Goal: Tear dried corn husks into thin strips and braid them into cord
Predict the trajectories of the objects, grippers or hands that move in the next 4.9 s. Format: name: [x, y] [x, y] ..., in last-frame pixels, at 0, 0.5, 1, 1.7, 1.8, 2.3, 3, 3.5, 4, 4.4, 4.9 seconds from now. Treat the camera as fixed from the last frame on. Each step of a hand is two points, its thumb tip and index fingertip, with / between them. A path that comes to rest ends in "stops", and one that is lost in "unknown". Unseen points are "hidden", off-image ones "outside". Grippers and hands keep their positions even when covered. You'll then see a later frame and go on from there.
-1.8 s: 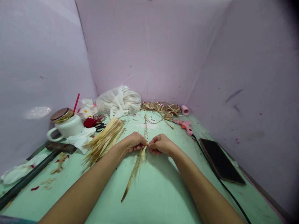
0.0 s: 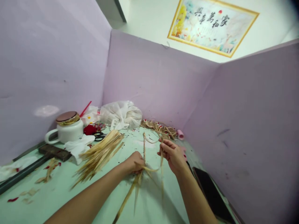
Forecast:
thin corn husk strip: [162, 168] [171, 183] [175, 184] [178, 167] [178, 166] [177, 163] stops
thin corn husk strip: hidden hidden hidden [175, 173] [175, 173] [176, 173] [160, 181] [158, 178] [165, 187] [163, 184] [164, 187]
left hand: [143, 169]/[143, 171] [148, 167]/[146, 168] stops
right hand: [160, 144]/[159, 141] [149, 165]/[153, 168] [156, 172]/[152, 162] [173, 159]/[170, 146] [176, 157]/[174, 149] [176, 163]/[176, 164] [151, 165]/[148, 165] [155, 166]/[153, 169] [151, 169]/[150, 170] [150, 170]/[149, 165] [153, 167]/[152, 166]

